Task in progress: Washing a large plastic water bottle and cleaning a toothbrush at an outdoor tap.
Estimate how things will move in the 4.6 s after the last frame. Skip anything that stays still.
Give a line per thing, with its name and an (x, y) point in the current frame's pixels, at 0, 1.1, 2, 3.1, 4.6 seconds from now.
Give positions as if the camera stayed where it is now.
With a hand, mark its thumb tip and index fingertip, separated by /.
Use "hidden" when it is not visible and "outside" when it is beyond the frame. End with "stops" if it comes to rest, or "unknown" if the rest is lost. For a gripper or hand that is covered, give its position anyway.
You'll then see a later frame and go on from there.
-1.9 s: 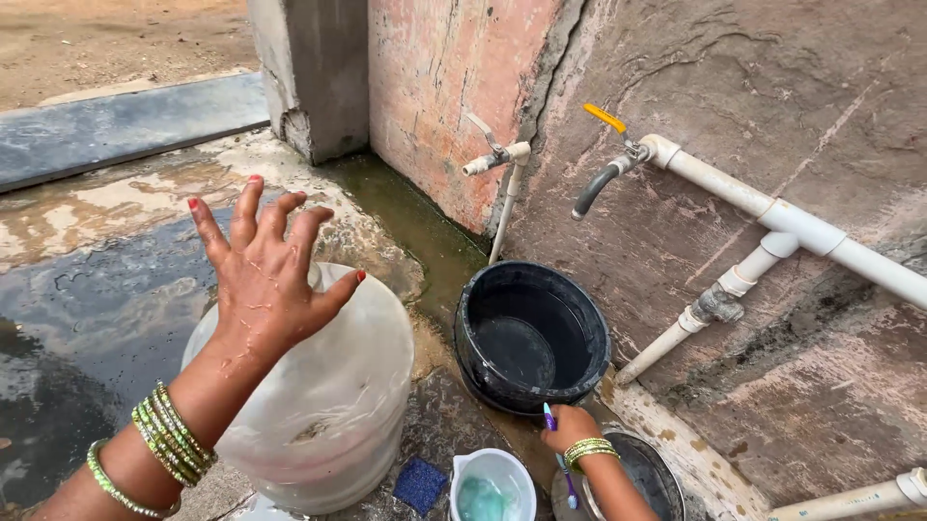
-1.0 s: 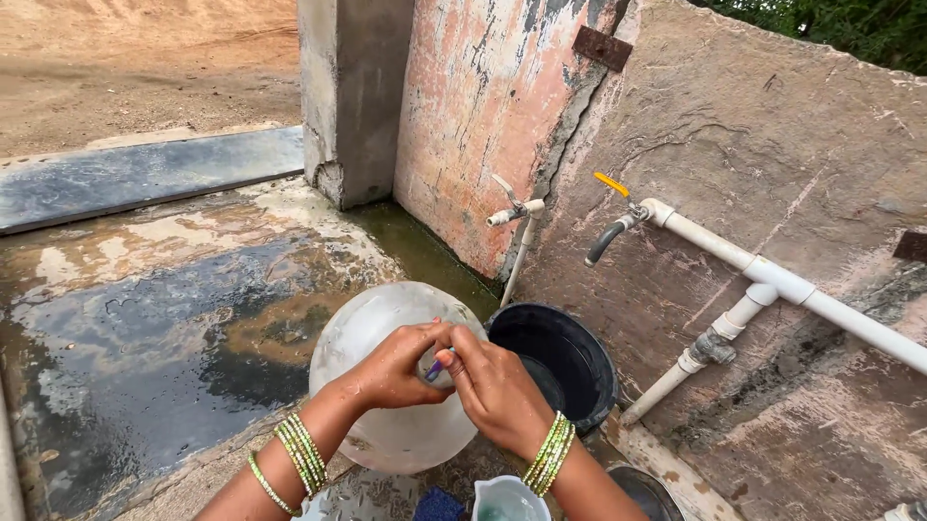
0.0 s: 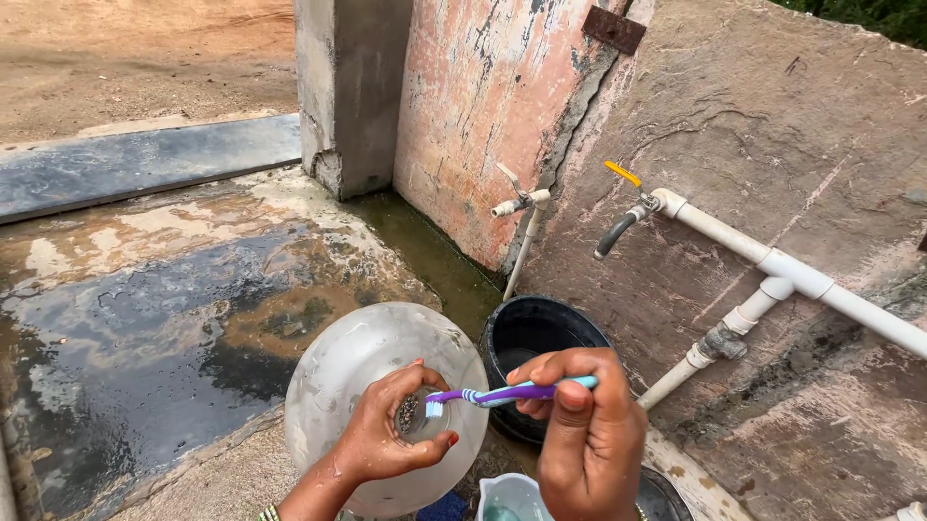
large translucent plastic water bottle: (385, 407) (391, 399) (388, 388) (379, 404) (372, 398)
purple and teal toothbrush: (507, 392) (451, 426) (437, 393) (442, 434) (439, 426)
left hand: (448, 439)/(441, 396) (460, 476)/(487, 379) (454, 406)/(456, 404) (450, 434)/(458, 417) (434, 444)/(456, 376)
right hand: (548, 373)/(526, 376) (454, 419)/(453, 420) (761, 416)/(735, 409) (451, 434)/(442, 413) (446, 420)/(441, 413)

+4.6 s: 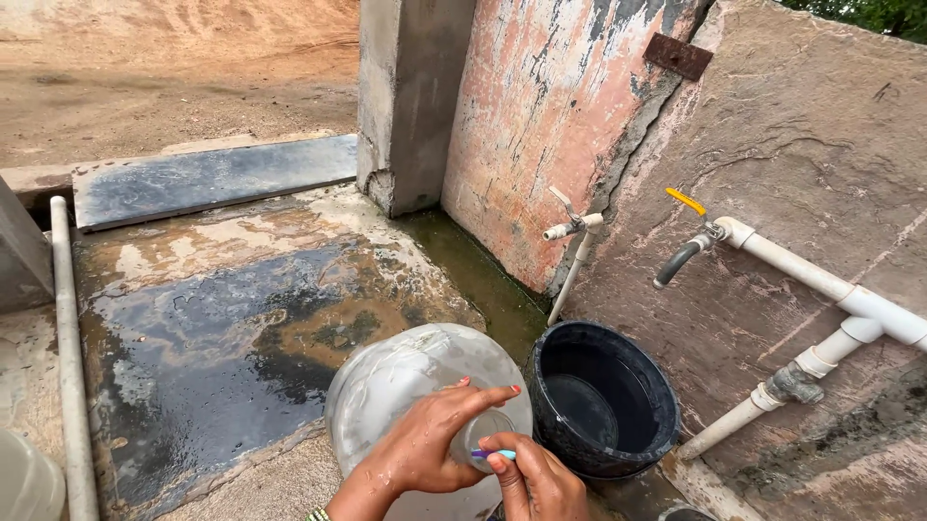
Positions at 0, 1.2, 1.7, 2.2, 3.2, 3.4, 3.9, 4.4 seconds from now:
large translucent plastic water bottle: (427, 420) (427, 414) (415, 417) (408, 420) (462, 449) (451, 445) (453, 444) (460, 441)
purple and teal toothbrush: (490, 454) (470, 462) (462, 457) (458, 460) outside outside outside (507, 493)
left hand: (486, 474)/(512, 405) (497, 468)/(514, 443) (485, 466)/(504, 441) (483, 469)/(500, 445) outside/(561, 498) outside/(552, 496) outside/(547, 484) (502, 499)/(505, 436)

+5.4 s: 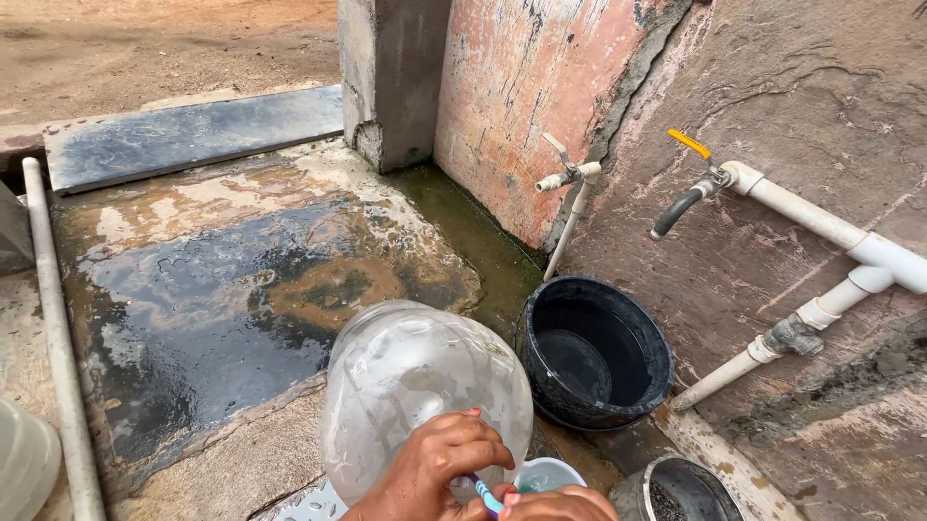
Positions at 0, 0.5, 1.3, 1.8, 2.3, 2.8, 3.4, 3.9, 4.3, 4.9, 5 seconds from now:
large translucent plastic water bottle: (426, 405) (433, 410) (423, 411) (433, 414) (433, 419) (435, 415) (455, 420) (447, 420) (449, 420) (444, 422) (437, 423)
purple and teal toothbrush: (490, 499) (512, 520) (481, 471) outside (474, 497) (471, 498) (483, 476) (496, 489) (506, 499) (512, 509) outside
left hand: (495, 502)/(498, 467) (498, 507)/(504, 482) (464, 472)/(488, 412) (493, 518)/(510, 481) (494, 520)/(506, 478) outside/(507, 486) (476, 479)/(501, 422) outside/(535, 457) outside/(539, 491) outside/(525, 466) outside/(519, 464)
right hand: (493, 518)/(498, 505) outside/(523, 517) (497, 479)/(491, 473) outside outside/(496, 519) (484, 517)/outside (516, 486)/(505, 487) (488, 504)/(499, 500) (530, 518)/outside outside outside

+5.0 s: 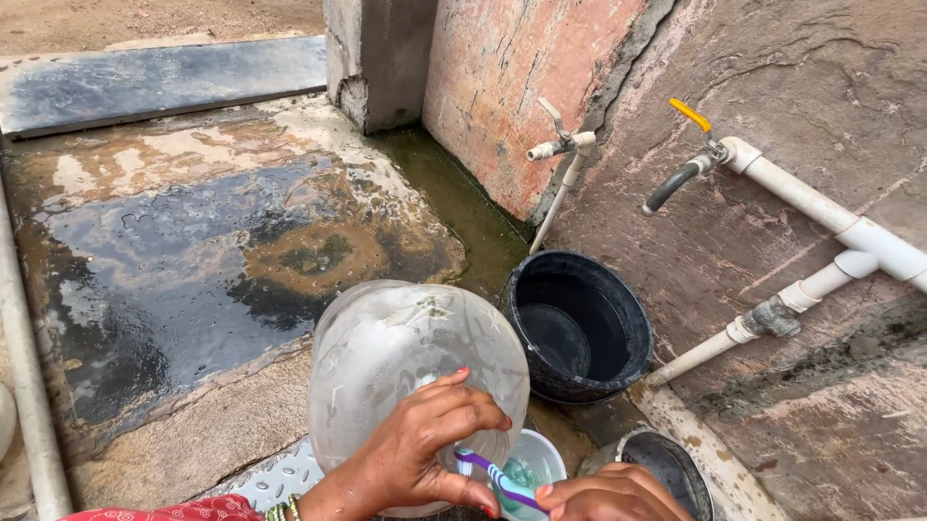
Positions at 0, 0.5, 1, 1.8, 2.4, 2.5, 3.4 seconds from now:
large translucent plastic water bottle: (419, 388) (421, 385) (392, 372) (388, 357) (385, 355) (384, 356) (408, 357)
purple and teal toothbrush: (510, 489) (470, 450) (459, 460) (475, 442) (451, 451) (489, 480) (472, 432)
left hand: outside/(502, 429) (461, 434)/(471, 380) (468, 478)/(490, 377) (463, 469)/(476, 436) (452, 463)/(476, 422) (446, 462)/(468, 421) (480, 474)/(495, 401)
right hand: (565, 520)/(569, 515) (470, 462)/(473, 452) (450, 467)/(451, 449) (517, 444)/(505, 443) (481, 491)/(479, 483) (558, 513)/(533, 498) (475, 431)/(468, 423)

